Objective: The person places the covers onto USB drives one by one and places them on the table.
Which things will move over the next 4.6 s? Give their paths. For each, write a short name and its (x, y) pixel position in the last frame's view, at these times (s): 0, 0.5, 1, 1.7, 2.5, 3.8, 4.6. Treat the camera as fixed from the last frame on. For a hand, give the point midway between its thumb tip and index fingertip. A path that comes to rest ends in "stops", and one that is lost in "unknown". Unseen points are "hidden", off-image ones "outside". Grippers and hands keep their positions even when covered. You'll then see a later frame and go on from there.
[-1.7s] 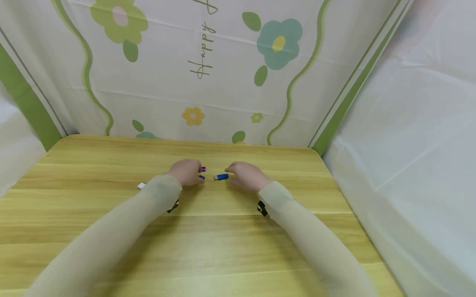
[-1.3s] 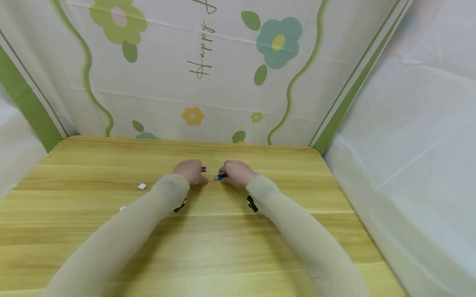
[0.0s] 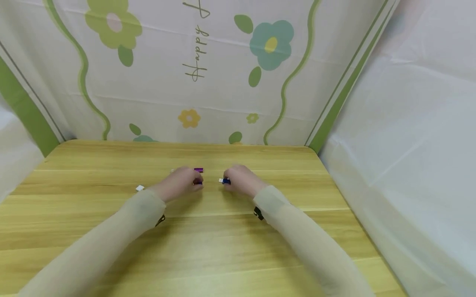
blue USB drive: (226, 181) (238, 205) (235, 226) (228, 235) (221, 237) (214, 238) (211, 234)
blue USB cap: (197, 181) (196, 213) (200, 229) (205, 233) stops
left hand: (200, 190) (198, 217) (203, 233) (208, 238) (207, 241) (209, 242) (204, 244)
right hand: (226, 187) (236, 209) (235, 230) (227, 241) (221, 243) (213, 243) (211, 241)

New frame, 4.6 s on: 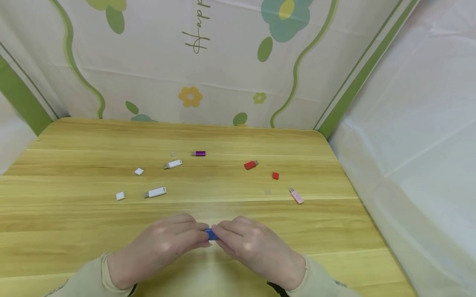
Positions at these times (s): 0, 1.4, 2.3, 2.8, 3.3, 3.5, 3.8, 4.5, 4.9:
blue USB drive: (214, 234) (221, 230) (218, 227) (217, 221) (224, 197) (228, 178) (233, 154) (229, 143) (226, 147)
blue USB cap: (208, 234) (208, 229) (208, 226) (207, 220) (216, 195) (220, 177) (225, 153) (224, 143) (222, 147)
left hand: (207, 245) (205, 234) (206, 234) (206, 227) (215, 202) (220, 186) (226, 159) (223, 147) (222, 149)
right hand: (214, 239) (219, 234) (218, 227) (217, 222) (225, 200) (229, 184) (234, 160) (229, 147) (227, 150)

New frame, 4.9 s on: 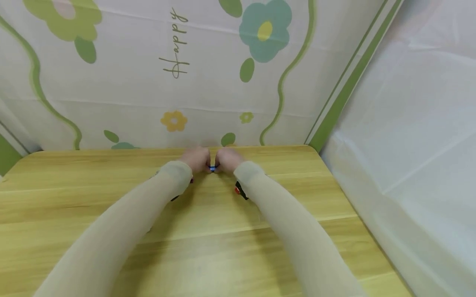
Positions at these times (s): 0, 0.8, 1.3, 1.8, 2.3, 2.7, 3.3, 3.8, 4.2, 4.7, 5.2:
blue USB drive: (213, 169) (212, 173) (212, 174) (212, 175) (211, 179) stops
blue USB cap: (210, 168) (208, 172) (208, 174) (208, 174) (202, 179) stops
purple USB drive: (191, 181) (191, 181) (191, 181) (191, 181) (191, 181) (191, 181) (179, 187) (180, 186) (182, 187) (194, 188) (203, 217)
clear USB cap: hidden hidden hidden hidden hidden hidden hidden hidden hidden (158, 186) (171, 217)
left hand: (209, 172) (205, 169) (206, 169) (205, 172) (199, 175) (163, 175) (151, 190) (149, 191) (152, 190) (160, 187) (176, 215)
right hand: (215, 171) (214, 171) (214, 171) (214, 173) (216, 174) (200, 174) (180, 188) (180, 189) (185, 189) (197, 192) (203, 216)

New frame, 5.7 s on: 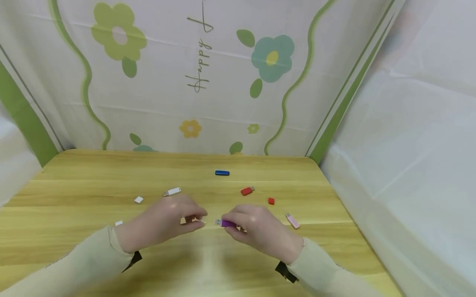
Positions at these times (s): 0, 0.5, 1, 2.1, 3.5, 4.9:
purple USB drive: (227, 224) (225, 237) (223, 241) (222, 236) (216, 234) (218, 226)
clear USB cap: (202, 219) (205, 234) (208, 240) (211, 237) (209, 234) (211, 227)
left hand: (204, 225) (207, 240) (210, 245) (212, 242) (209, 238) (210, 234)
right hand: (222, 229) (220, 241) (218, 245) (218, 240) (211, 236) (216, 232)

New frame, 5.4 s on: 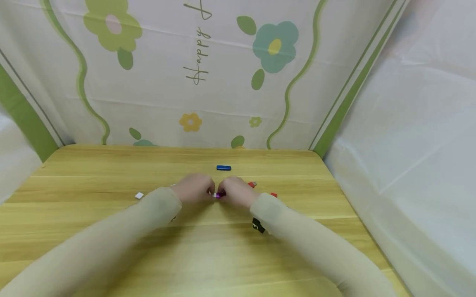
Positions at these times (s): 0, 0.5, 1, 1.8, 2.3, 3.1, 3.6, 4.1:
purple USB drive: (219, 196) (219, 177) stops
clear USB cap: (215, 196) (214, 177) (213, 175) hidden hidden (211, 177) stops
left hand: (212, 199) (211, 182) (209, 178) (206, 173) (206, 175) (204, 176) (178, 177) unknown
right hand: (218, 200) (217, 181) (216, 176) (217, 176) (217, 177) (218, 175) (221, 170) (229, 189)

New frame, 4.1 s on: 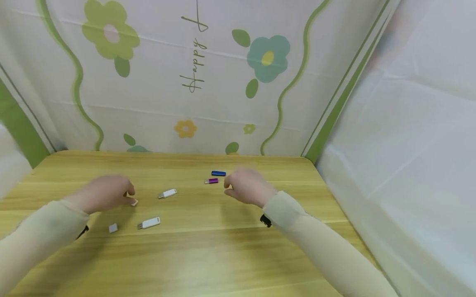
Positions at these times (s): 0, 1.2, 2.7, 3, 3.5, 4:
white USB drive: (168, 193) (166, 193) (186, 199) (196, 211) (219, 235) (230, 248)
white USB cap: (135, 202) (132, 201) (156, 202) (170, 214) (190, 240) (204, 253)
right hand: (224, 194) (167, 195) (184, 206) (195, 216) (217, 240) (227, 253)

